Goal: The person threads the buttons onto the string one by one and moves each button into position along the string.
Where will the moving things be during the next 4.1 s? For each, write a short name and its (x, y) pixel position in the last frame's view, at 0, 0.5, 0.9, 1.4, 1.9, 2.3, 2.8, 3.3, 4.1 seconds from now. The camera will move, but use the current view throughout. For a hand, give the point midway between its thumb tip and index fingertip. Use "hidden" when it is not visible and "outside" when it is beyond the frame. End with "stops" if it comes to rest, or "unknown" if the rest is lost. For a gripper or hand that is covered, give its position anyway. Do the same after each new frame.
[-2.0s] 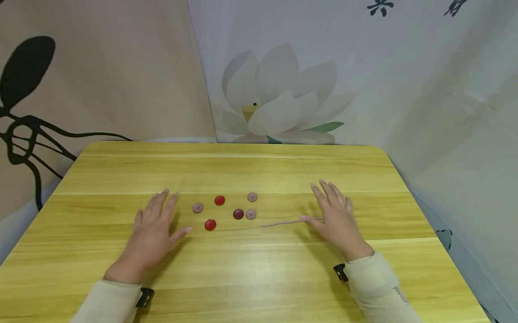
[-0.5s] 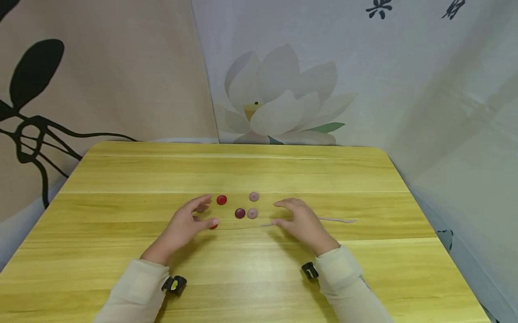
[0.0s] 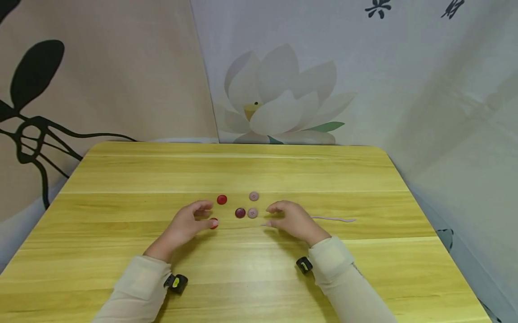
red button: (214, 223) (214, 223) (214, 223) (213, 223) (214, 224) (215, 224) (218, 225) (222, 216) (228, 205)
left hand: (211, 212) (211, 218) (212, 222) (212, 224) (213, 226) (213, 228) (217, 227) (220, 217) (225, 205)

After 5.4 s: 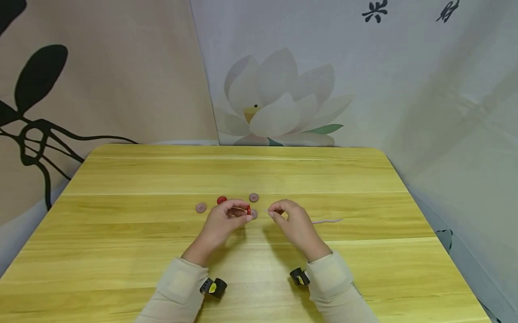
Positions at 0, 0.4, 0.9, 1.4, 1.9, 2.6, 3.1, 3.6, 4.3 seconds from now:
red button: (248, 210) (253, 212) (256, 213) (258, 213) stops
left hand: (245, 212) (249, 213) (253, 213) (254, 214) stops

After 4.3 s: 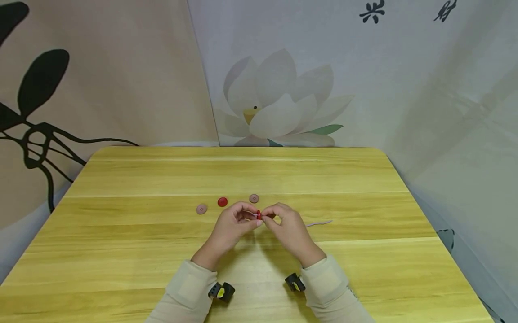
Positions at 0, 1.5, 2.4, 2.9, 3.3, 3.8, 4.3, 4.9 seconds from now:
red button: (260, 215) (258, 214) (260, 216) (264, 218) (269, 217) (277, 217) (282, 218) (290, 221)
thin pale pink string: (308, 226) (308, 226) (307, 225) (312, 225) (316, 224) (269, 215) (273, 216) (279, 218)
right hand: (256, 217) (256, 215) (252, 218) (256, 220) (261, 219) (269, 219) (276, 222) (283, 222)

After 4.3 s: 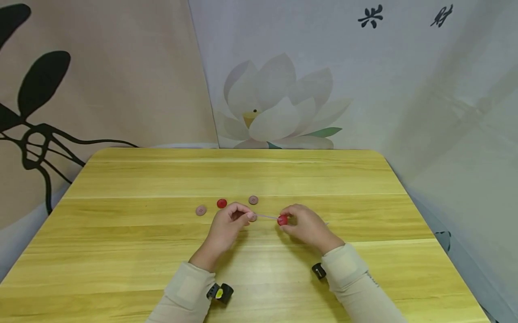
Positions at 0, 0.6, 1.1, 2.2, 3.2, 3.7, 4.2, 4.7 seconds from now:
red button: (282, 220) (290, 222) (294, 223) (296, 223) stops
thin pale pink string: (274, 217) (279, 219) (282, 219) (283, 220) (271, 222) (266, 221) (304, 226) (305, 226)
right hand: (275, 223) (283, 224) (287, 225) (290, 225) (273, 213) (260, 217) (252, 221) (252, 220)

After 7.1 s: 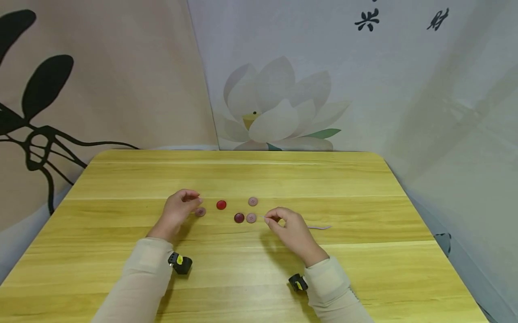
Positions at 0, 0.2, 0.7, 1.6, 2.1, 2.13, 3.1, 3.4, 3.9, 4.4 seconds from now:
dusty pink button: (200, 212) (200, 212) (200, 212) (201, 212) (201, 211) (201, 211) (209, 209) (217, 212) (232, 214) (242, 216)
left hand: (196, 197) (196, 199) (199, 206) (200, 212) (199, 210) (199, 210) (207, 206) (215, 211) (227, 214) (238, 215)

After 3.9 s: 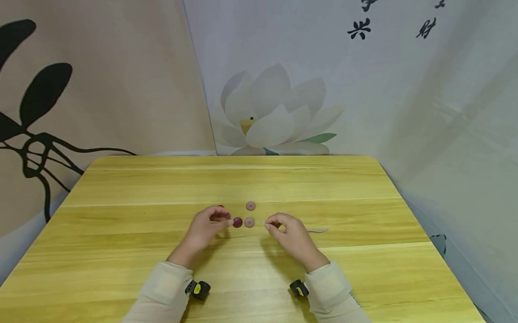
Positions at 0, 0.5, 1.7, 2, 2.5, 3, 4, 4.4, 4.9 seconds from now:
dusty pink button: (230, 218) (241, 220) (251, 223) (253, 224) stops
left hand: (225, 218) (236, 219) (247, 224) (249, 224) stops
right hand: (261, 226) (260, 226) (254, 228) stops

